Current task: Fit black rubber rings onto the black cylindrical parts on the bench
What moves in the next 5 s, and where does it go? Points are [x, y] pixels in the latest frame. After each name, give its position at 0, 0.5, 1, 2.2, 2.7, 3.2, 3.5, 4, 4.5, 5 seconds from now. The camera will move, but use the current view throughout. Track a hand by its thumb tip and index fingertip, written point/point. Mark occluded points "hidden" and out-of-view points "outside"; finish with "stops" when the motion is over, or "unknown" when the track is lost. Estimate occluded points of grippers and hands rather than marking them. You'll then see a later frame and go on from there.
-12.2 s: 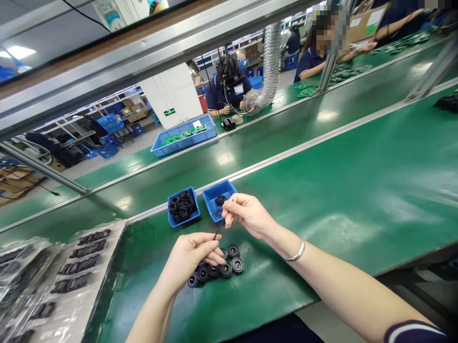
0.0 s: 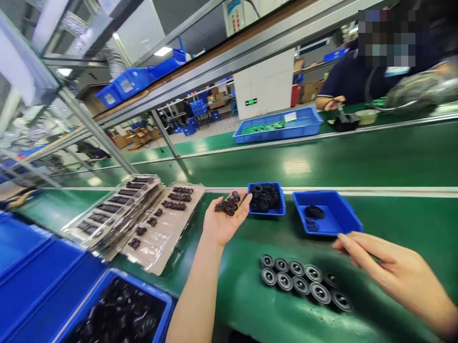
handful of small black inserts: [229, 204] [268, 222] [276, 227] [293, 235] [292, 240] [283, 238] [276, 228] [277, 228] [279, 229] [286, 235]
small black insert: hidden hidden hidden hidden hidden [312, 234] [318, 228] [319, 229] [341, 275] [333, 277]
left hand: [225, 199]/[237, 191] [261, 209]/[282, 210] [266, 213]/[287, 214] [303, 249]/[289, 210] [300, 251]/[297, 217] [296, 245]/[296, 227] [291, 231]/[286, 223] [289, 229]/[286, 223] [290, 232]/[288, 222] [289, 234]/[294, 229]

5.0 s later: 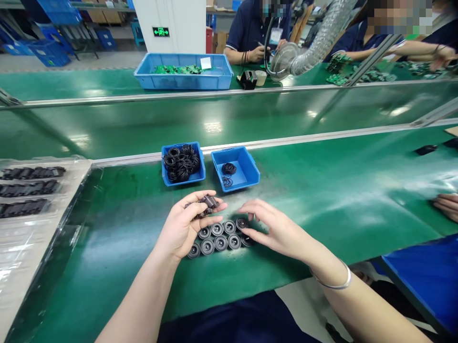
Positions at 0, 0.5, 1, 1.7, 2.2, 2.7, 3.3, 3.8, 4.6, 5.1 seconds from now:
handful of small black inserts: [206, 205] [207, 211] [214, 214] [216, 218] [216, 212] [215, 212] [210, 207] [204, 204] [206, 206] [209, 211]
small black insert: hidden hidden hidden hidden hidden hidden [243, 191] [247, 202] [251, 238] [246, 240]
left hand: [209, 203]/[213, 195] [217, 215]/[219, 199] [214, 219]/[226, 196] [209, 226]/[222, 187] [207, 198]/[225, 193] [224, 215]/[226, 202] [216, 209]/[220, 197] [206, 200]/[209, 190] [208, 201]/[211, 191] [213, 205]/[215, 199]
right hand: [246, 229]/[239, 214] [216, 207]/[214, 195] [227, 208]/[226, 201] [230, 221]/[225, 211] [232, 205]/[228, 199] [232, 212]/[223, 205] [244, 184]/[237, 187] [247, 196]/[243, 202] [253, 242]/[243, 236] [249, 233]/[245, 216]

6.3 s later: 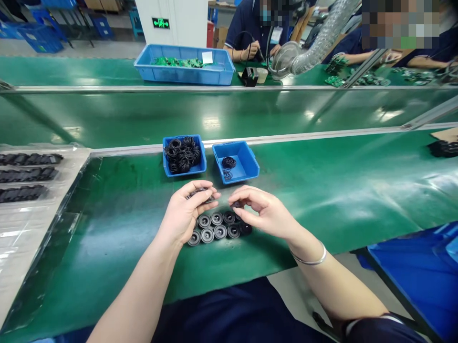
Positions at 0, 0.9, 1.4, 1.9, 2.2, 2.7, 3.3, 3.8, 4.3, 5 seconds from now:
handful of small black inserts: [203, 195] [208, 198] [215, 198] [202, 193] [203, 194] [203, 195] [210, 206] [200, 203] [196, 196] [190, 194]
small black insert: [237, 204] [233, 230] stops
small black insert: hidden hidden [225, 199] [230, 215] [236, 229] [234, 228] hidden hidden hidden hidden
small black insert: hidden hidden hidden hidden hidden hidden hidden [217, 196] [221, 190] [218, 217]
left hand: [215, 192]/[211, 187] [213, 195]/[216, 190] [221, 203]/[224, 192] [210, 194]/[208, 185] [211, 195]/[211, 186] [212, 197]/[211, 186] [218, 211]/[223, 191] [210, 206]/[205, 193] [202, 194]/[199, 190] [197, 194]/[197, 189]
right hand: [237, 211]/[229, 205] [232, 218]/[224, 204] [223, 208]/[225, 192] [240, 219]/[233, 212] [239, 236]/[226, 229] [240, 235]/[227, 224] [216, 213]/[215, 191] [217, 204]/[213, 190] [226, 188]/[219, 188] [221, 221]/[212, 217]

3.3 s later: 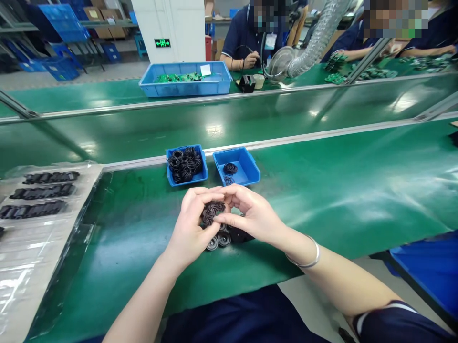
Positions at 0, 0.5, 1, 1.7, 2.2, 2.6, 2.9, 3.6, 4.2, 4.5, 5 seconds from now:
handful of small black inserts: [211, 212] [202, 210] [198, 203] [193, 202] [192, 202] [202, 207] [197, 206] [193, 203] [197, 205] [198, 206] [202, 207]
small black insert: hidden [218, 203] [221, 197] [221, 223] stops
small black insert: hidden hidden hidden hidden hidden hidden [208, 204] [222, 237] stops
left hand: [219, 217]/[223, 198] [212, 213]/[206, 200] [204, 202]/[201, 198] [199, 202]/[199, 197] [199, 201]/[197, 196] [206, 207]/[202, 199] [205, 208]/[202, 199] [203, 205]/[201, 197] [207, 210]/[203, 196] stops
right hand: [217, 220]/[215, 198] [218, 210]/[214, 198] [226, 194]/[219, 195] [225, 227]/[215, 223] [224, 230]/[215, 224] [209, 218]/[208, 196] [211, 210]/[210, 199] [228, 243]/[214, 236] [227, 244]/[215, 237] [230, 241]/[223, 237] [225, 226]/[218, 208]

